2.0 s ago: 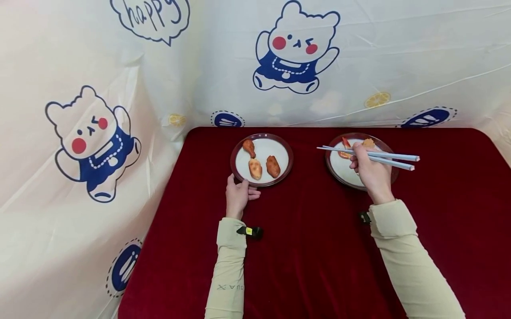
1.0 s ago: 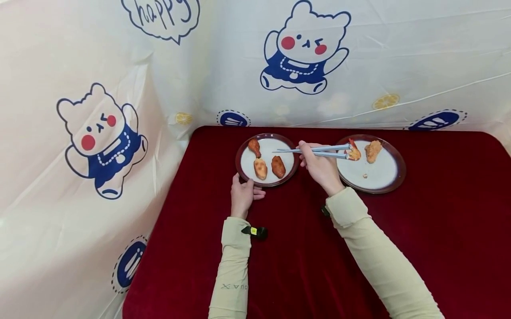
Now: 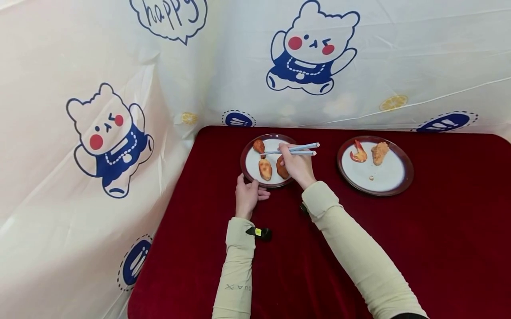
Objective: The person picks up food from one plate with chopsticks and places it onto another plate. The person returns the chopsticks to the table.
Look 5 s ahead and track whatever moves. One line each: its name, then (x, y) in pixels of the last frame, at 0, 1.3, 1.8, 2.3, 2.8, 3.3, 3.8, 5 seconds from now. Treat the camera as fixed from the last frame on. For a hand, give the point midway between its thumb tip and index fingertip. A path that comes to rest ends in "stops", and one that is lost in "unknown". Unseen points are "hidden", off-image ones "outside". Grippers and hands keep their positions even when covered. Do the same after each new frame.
pair of light blue chopsticks: (292, 151) (297, 150) (311, 151) (314, 153) (320, 154) (321, 155) (322, 155) (353, 157)
reddish-brown chicken drumstick: (259, 147) (269, 147) (281, 145) (283, 145) (284, 145) (285, 145) (286, 144) (307, 135)
right hand: (272, 147) (277, 148) (292, 147) (295, 147) (300, 148) (302, 148) (302, 149) (331, 145)

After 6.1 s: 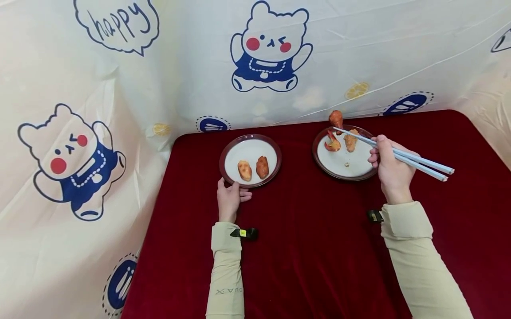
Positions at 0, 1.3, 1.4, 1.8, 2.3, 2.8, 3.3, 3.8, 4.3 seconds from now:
pair of light blue chopsticks: (391, 151) (426, 164) (426, 165) (424, 164) (416, 163) (410, 162) stops
reddish-brown chicken drumstick: (337, 121) (372, 135) (372, 136) (371, 140) (367, 144) stops
right hand: (369, 136) (404, 149) (403, 150) (400, 150) (393, 151) (390, 151) (387, 150) (385, 151) (386, 155)

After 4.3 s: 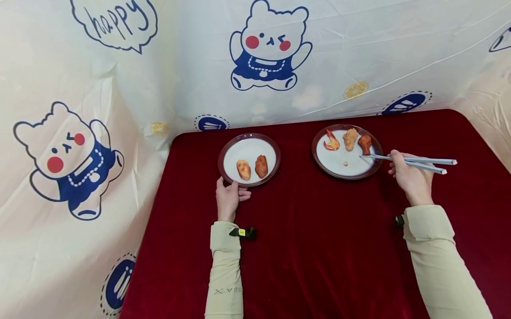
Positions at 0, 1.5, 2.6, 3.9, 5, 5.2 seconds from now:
pair of light blue chopsticks: (408, 161) (406, 163) (378, 160) (306, 165) (287, 164) (286, 160)
right hand: (385, 154) (383, 157) (353, 153) (287, 160) (269, 160) (268, 157)

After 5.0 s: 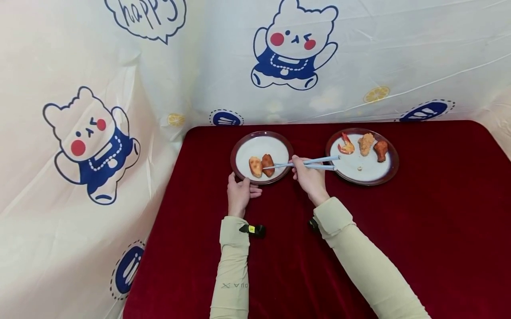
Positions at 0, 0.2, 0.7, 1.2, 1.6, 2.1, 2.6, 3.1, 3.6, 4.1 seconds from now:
pair of light blue chopsticks: (303, 164) (301, 160) (290, 170) (294, 171) (296, 167) (308, 156) (303, 158) (311, 160) (319, 163) (321, 164)
right hand: (285, 159) (283, 156) (272, 171) (269, 172) (272, 168) (289, 151) (284, 154) (291, 155) (301, 156) (302, 157)

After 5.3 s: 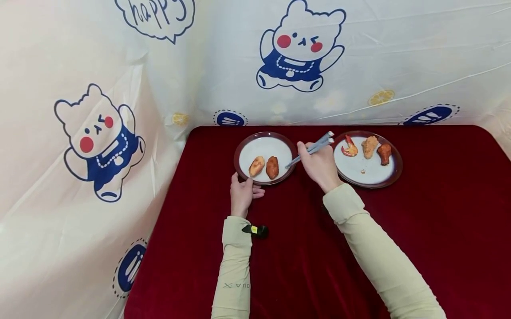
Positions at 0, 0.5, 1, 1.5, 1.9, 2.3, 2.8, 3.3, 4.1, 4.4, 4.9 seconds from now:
pair of light blue chopsticks: (311, 151) (297, 146) (301, 147) (314, 148) (309, 149) (292, 149) (279, 165) (285, 162) (315, 157) stops
right hand: (294, 152) (285, 150) (285, 149) (298, 141) (290, 143) (275, 145) (257, 168) (262, 165) (298, 146) (302, 148) (301, 150)

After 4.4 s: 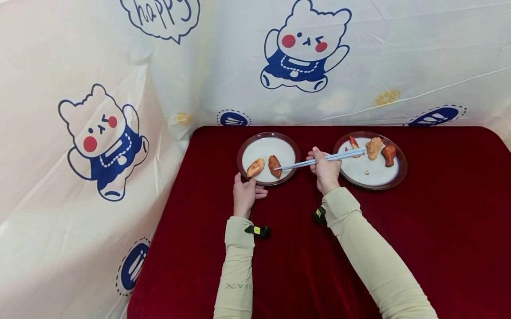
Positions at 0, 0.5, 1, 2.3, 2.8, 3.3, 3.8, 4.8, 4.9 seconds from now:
pair of light blue chopsticks: (321, 159) (321, 161) (323, 163) (354, 160) (393, 165) (419, 171) (421, 178) stops
dark brown chicken wing: (275, 167) (274, 167) (274, 167) (299, 152) (333, 151) (356, 153) (357, 161) (355, 169) (355, 169)
right hand: (305, 148) (305, 150) (308, 152) (342, 146) (380, 149) (407, 154) (407, 159) stops

